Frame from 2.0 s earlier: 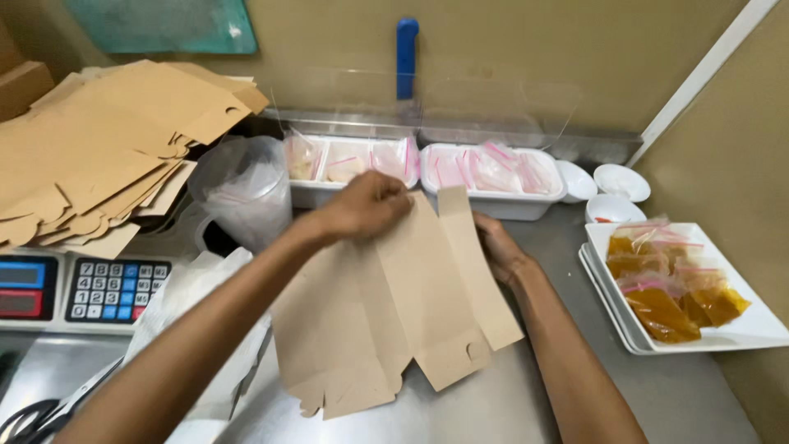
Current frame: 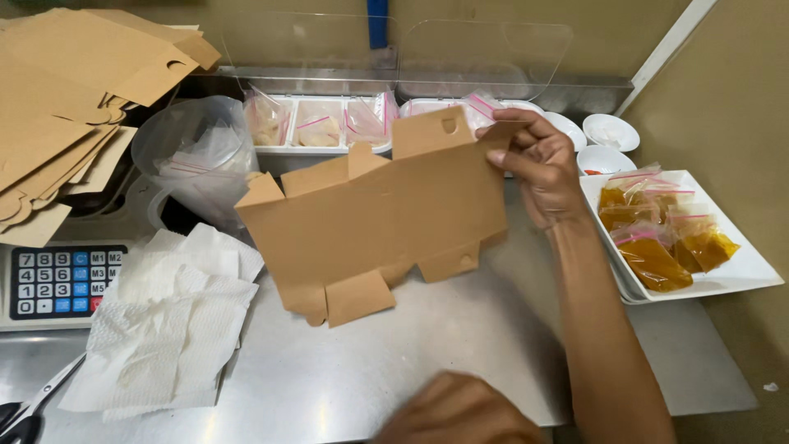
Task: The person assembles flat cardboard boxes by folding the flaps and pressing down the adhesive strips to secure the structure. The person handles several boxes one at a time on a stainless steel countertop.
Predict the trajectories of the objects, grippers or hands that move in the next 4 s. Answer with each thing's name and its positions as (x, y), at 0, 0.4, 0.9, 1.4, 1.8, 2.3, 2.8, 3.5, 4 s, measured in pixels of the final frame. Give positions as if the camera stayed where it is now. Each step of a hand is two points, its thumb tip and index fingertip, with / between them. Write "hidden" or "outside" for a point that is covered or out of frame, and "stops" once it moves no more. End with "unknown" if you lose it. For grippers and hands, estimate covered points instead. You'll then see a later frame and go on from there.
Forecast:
flat brown cardboard box blank: (376, 220) (415, 233) (382, 276) (382, 271) (368, 260) (363, 263) (361, 267) (351, 267) (350, 265)
left hand: (507, 432)/outside (397, 288)/(393, 250) (420, 316)/(396, 255) (430, 275)/(414, 229) (430, 280)/(420, 220) (435, 295)/(429, 221) (436, 312)/(432, 236) (417, 298)/(425, 256) (414, 285)/(426, 254)
right hand: (491, 157)/(495, 117) (561, 191)/(557, 179) (491, 196)/(469, 177) (464, 216)/(472, 209) (446, 190)/(450, 212) (448, 232)/(441, 224) (445, 231)/(439, 224) (450, 243)/(451, 239) (441, 261)/(441, 259)

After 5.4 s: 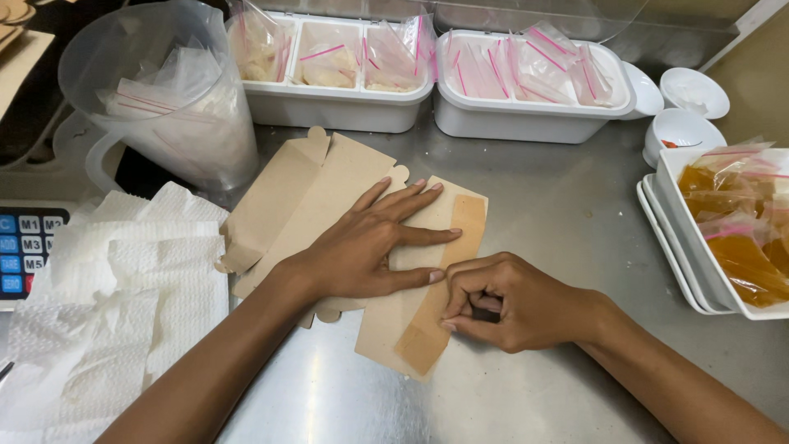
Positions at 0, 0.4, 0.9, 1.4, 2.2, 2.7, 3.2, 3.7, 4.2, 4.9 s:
right hand: (449, 324)/(455, 326) (453, 331)/(454, 333) (501, 234)/(502, 230) (490, 233)/(495, 230) (474, 270)/(473, 263) (458, 307)/(463, 302) (446, 337)/(452, 330) (467, 274)/(483, 271) (481, 225)/(501, 225) (469, 276)/(473, 270)

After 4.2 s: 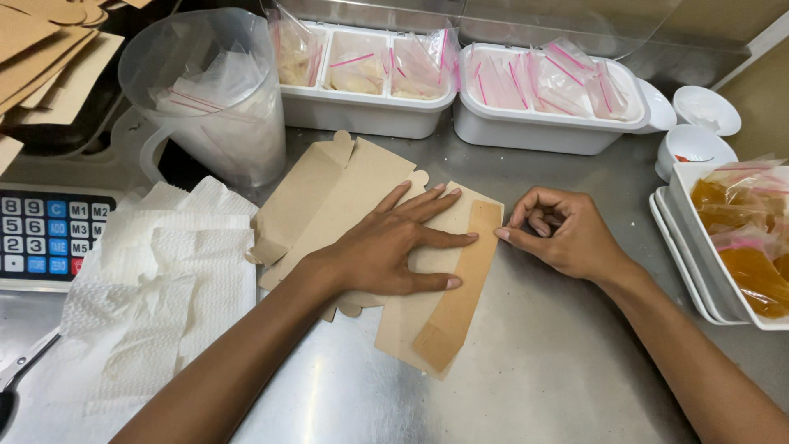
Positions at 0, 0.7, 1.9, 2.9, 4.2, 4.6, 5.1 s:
right hand: (497, 230)/(517, 230) (484, 279)/(489, 273) (466, 341)/(472, 336) (494, 241)/(510, 242) (479, 282)/(495, 282) (471, 305)/(487, 303) (464, 325)/(482, 322)

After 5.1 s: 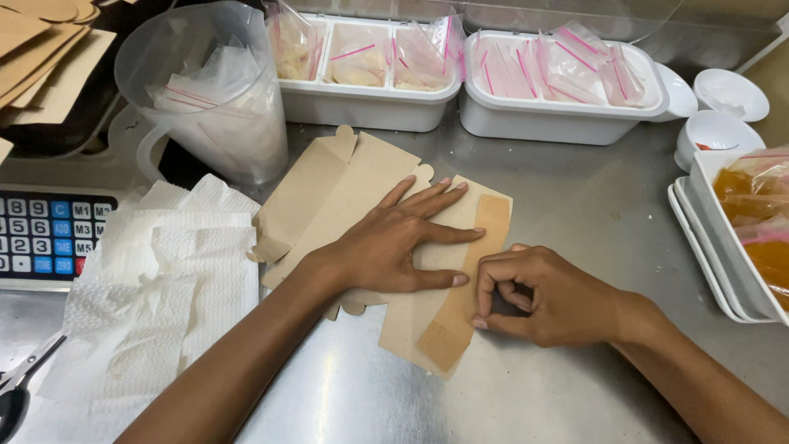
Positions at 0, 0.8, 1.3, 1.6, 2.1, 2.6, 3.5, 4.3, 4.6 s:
right hand: (470, 323)/(489, 320) (467, 343)/(487, 336) (506, 219)/(525, 222) (502, 235)/(517, 235) (487, 266)/(501, 266) (482, 294)/(494, 290) (471, 334)/(481, 331) (502, 233)/(517, 235) (494, 254)/(508, 255)

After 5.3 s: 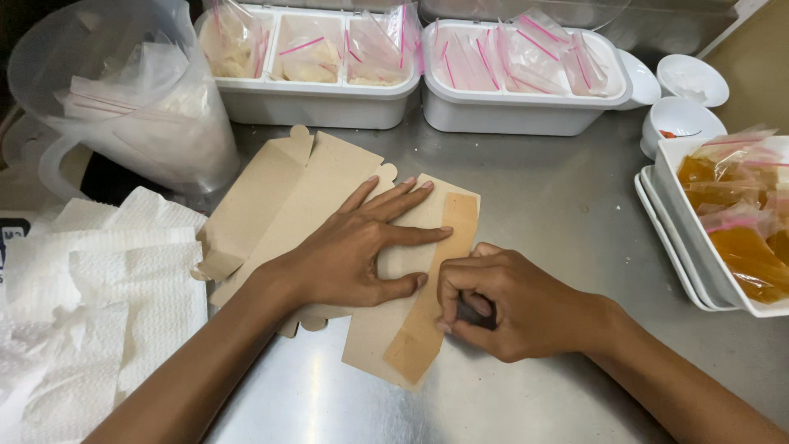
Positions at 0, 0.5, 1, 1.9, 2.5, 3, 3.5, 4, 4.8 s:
flat brown cardboard box blank: (346, 249) (344, 247) (343, 251) (362, 258) (362, 248) (423, 158) (460, 104) (406, 158) (384, 272)
left hand: (422, 283)/(452, 233) (420, 282)/(451, 226) (428, 293)/(446, 208) (457, 327)/(444, 213) (424, 229)/(430, 174) (300, 171)/(305, 82) (186, 134)/(284, 80) (316, 118)/(257, 31) (382, 231)/(386, 196)
right hand: (446, 325)/(456, 326) (434, 342)/(455, 339) (466, 243)/(484, 245) (507, 219)/(487, 184) (490, 250)/(475, 245) (564, 168)/(574, 156) (585, 142)/(615, 179) (532, 172)/(535, 167) (486, 279)/(524, 311)

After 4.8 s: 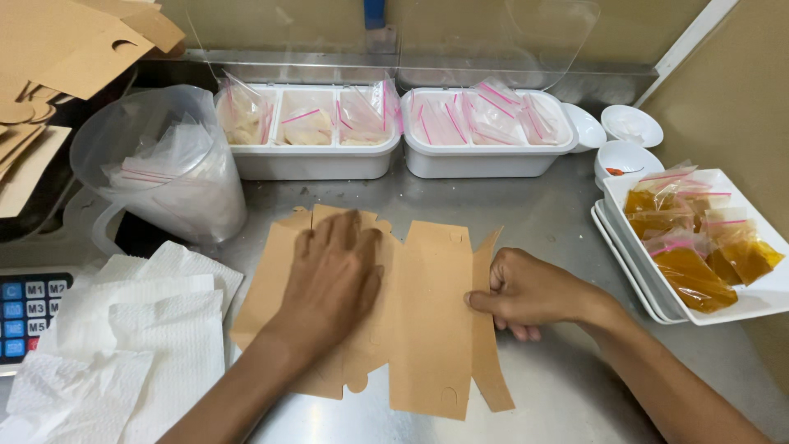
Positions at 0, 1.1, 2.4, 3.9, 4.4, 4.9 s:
flat brown cardboard box blank: (376, 306) (353, 288) stops
left hand: (373, 268)/(376, 237) (434, 332)/(459, 264) (431, 320)/(447, 278) stops
right hand: (467, 307)/(502, 334) (465, 262)/(473, 273) (444, 336)/(453, 336) (465, 267)/(478, 272) (451, 315)/(457, 322) (441, 363)/(454, 361)

